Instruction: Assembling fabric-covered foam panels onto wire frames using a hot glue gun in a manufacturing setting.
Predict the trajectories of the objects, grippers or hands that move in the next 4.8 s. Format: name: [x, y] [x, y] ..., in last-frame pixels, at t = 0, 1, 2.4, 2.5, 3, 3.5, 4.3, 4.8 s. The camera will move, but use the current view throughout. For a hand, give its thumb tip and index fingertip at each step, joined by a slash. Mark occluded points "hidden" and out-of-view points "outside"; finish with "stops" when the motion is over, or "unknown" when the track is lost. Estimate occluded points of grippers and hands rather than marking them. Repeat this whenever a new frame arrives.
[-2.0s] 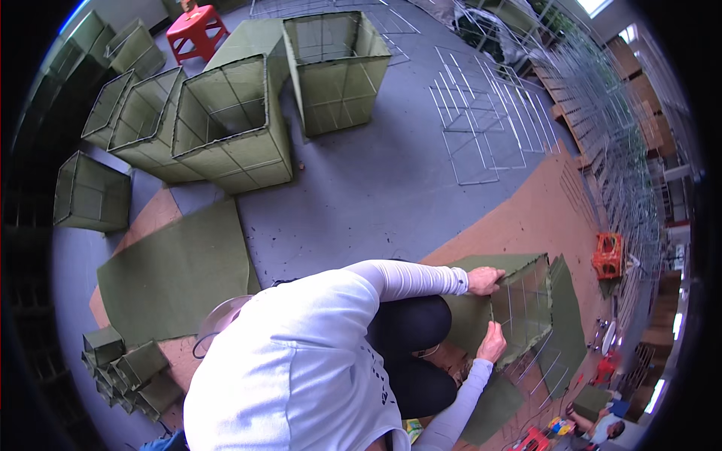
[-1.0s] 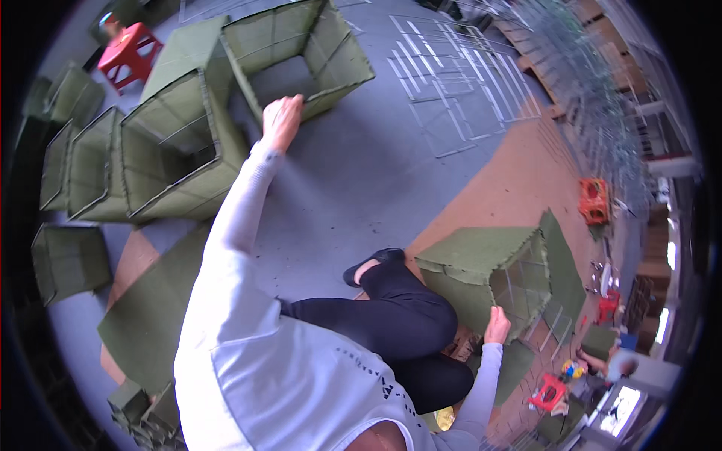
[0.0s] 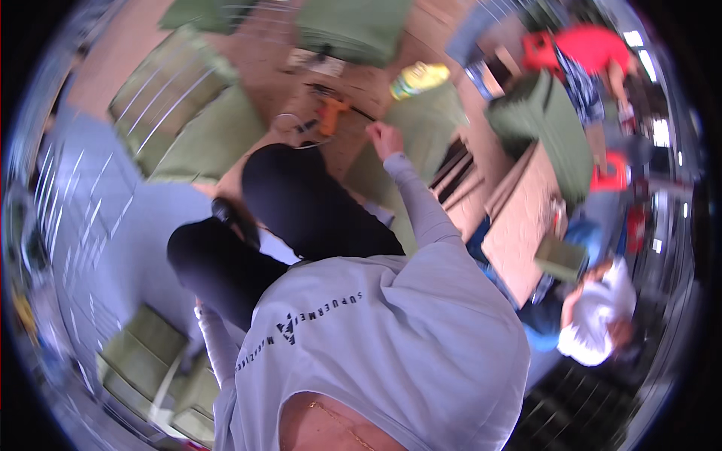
square green fabric sheet: [408, 147] [418, 141] [465, 227] [468, 254] [468, 254] [427, 243] [451, 236] [453, 214]
long green fabric sheet: [334, 414] [334, 414] [334, 414] [334, 414] [464, 321] [458, 312] stops
left hand: [195, 238]/[194, 236] [183, 234]/[180, 233] [212, 150]/[207, 149] [235, 145]/[230, 142] [187, 150]/[181, 148] [137, 219]/[131, 219] [165, 147]/[155, 130] [434, 240]/[443, 227]
right hand: [366, 130]/[371, 133] [393, 209]/[397, 211] [431, 274]/[426, 272] [458, 322]/[453, 317] [484, 336]/[491, 342] [401, 271]/[420, 282] [444, 241]/[447, 251] [458, 213]/[456, 220]

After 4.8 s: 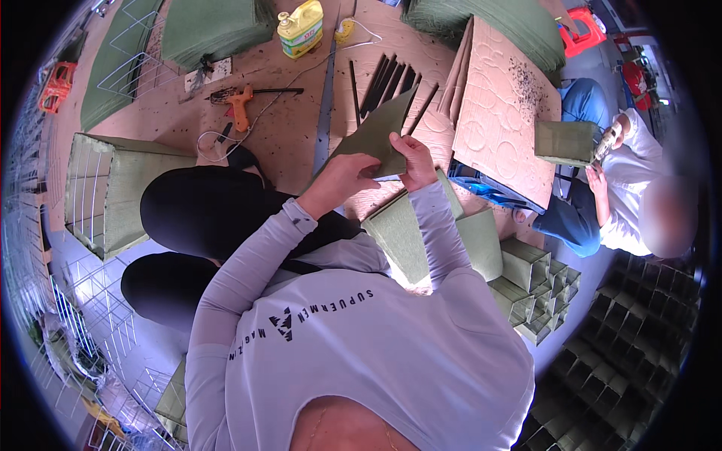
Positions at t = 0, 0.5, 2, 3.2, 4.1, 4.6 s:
square green fabric sheet: [375, 141] [343, 164] [291, 146] [324, 133] [141, 312] [169, 304]
orange hot glue gun: [238, 104] [238, 104] [238, 104] [238, 104] [238, 104] [260, 111]
left hand: [373, 182]/[379, 161] [365, 151]/[365, 154] [358, 146]/[360, 142] [349, 119]/[345, 90] [142, 356]/[144, 350] [173, 356]/[171, 353]
right hand: [393, 135]/[397, 144] [412, 131]/[388, 128] [378, 134]/[374, 114] [386, 70]/[387, 47] [255, 90]/[256, 93] [245, 121]/[261, 117]

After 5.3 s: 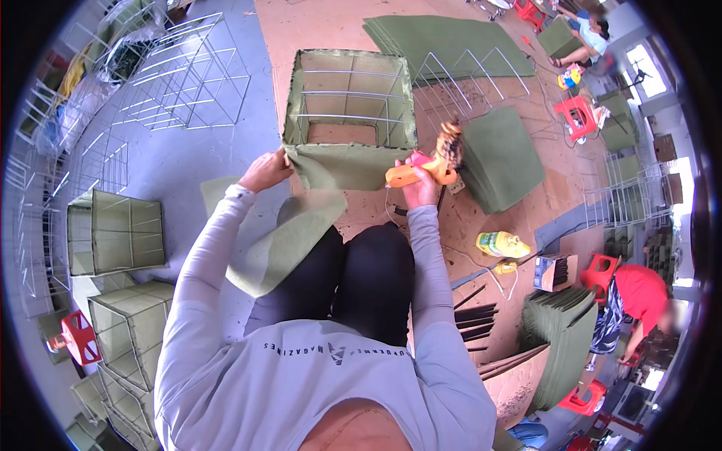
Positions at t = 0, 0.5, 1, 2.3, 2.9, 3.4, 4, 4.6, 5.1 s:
square green fabric sheet: [276, 231] [236, 192] stops
orange hot glue gun: [434, 167] [484, 188] [398, 188] [369, 176] [375, 178] [383, 179] [391, 182] [399, 183] [406, 184]
left hand: [287, 170]/[285, 153] [249, 180]/[251, 180] [294, 161]/[297, 127] [298, 160]/[302, 121] stops
right hand: [419, 170]/[419, 154] [470, 188]/[477, 165] [383, 203]/[377, 191] [358, 185]/[355, 185] [366, 187]/[363, 189] [375, 186]/[371, 186] [385, 187]/[380, 185] [394, 186]/[388, 185] [401, 187]/[397, 186]

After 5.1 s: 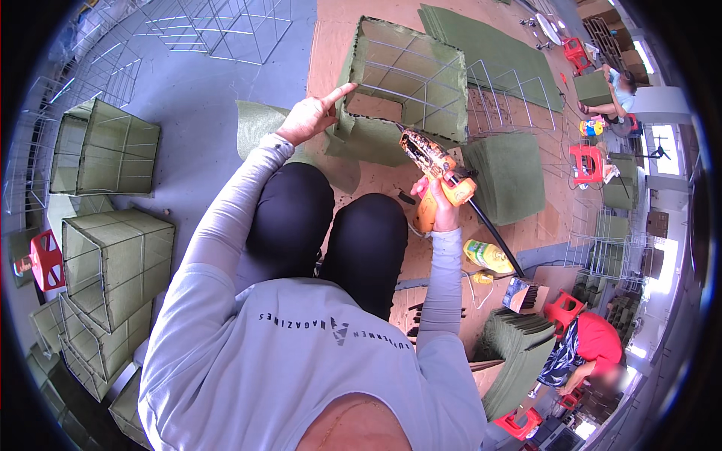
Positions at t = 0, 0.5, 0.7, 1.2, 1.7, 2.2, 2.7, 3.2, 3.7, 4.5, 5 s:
orange hot glue gun: [437, 177] [442, 181] [445, 183] [450, 187] [453, 190] [457, 191] [463, 195] [470, 199] [477, 203] [471, 202] [461, 197]
right hand: [434, 179]/[429, 176] [440, 183]/[433, 180] [445, 183]/[436, 177] [449, 186]/[442, 184] [453, 189]/[445, 185] [459, 191]/[450, 189] [465, 194]/[456, 193] [472, 197]/[463, 197] [480, 198]/[473, 198] [474, 199]/[462, 200] [464, 194]/[454, 195]

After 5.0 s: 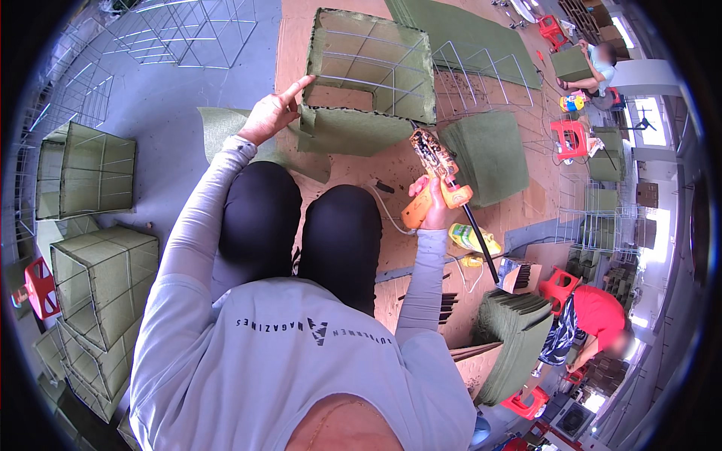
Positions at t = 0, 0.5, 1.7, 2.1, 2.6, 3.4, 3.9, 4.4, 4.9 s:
square green fabric sheet: [233, 135] [233, 135] [233, 135] [233, 135] [233, 135] [255, 136] [208, 55] outside [427, 5]
orange hot glue gun: [435, 180] [421, 175] [417, 174] [394, 159] [417, 175] [412, 223] stops
left hand: [293, 113]/[311, 74] [293, 115]/[309, 76] [293, 114]/[309, 75] [295, 113]/[310, 75] [294, 115]/[310, 77] [263, 118]/[273, 68] outside outside outside
right hand: [437, 177]/[427, 179] [419, 172]/[410, 176] [419, 176]/[408, 176] [391, 164]/[383, 164] [422, 183]/[400, 172] [417, 219]/[403, 220] [364, 68]/[407, 13] outside [462, 82]/[465, 71]

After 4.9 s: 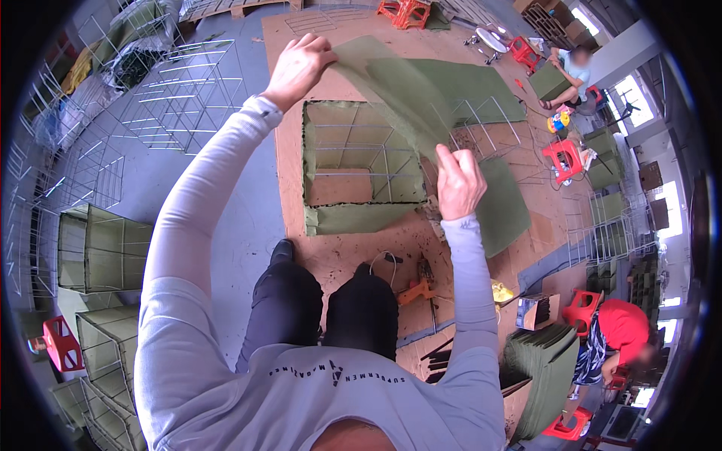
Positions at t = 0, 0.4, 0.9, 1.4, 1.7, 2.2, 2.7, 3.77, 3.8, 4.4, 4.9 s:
square green fabric sheet: [395, 96] [361, 132] [365, 122] [361, 148] [361, 154] stops
left hand: [326, 66]/[333, 59] [287, 142]/[299, 135] [293, 141]/[297, 132] [293, 189]/[297, 182] [293, 202]/[296, 197] [294, 209]/[297, 206] [293, 208]/[296, 205] [294, 208]/[297, 204] [294, 208]/[297, 205] [274, 136]/[276, 135] [307, 97]/[307, 100]
right hand: [442, 159]/[443, 148] [444, 156]/[436, 147] [435, 148]/[439, 143] [436, 175]/[437, 179] [434, 189]/[435, 193] [433, 194]/[435, 197] [433, 194]/[434, 198] [433, 196]/[434, 198] [433, 195]/[433, 198] [438, 216]/[420, 209] [425, 226]/[410, 221]

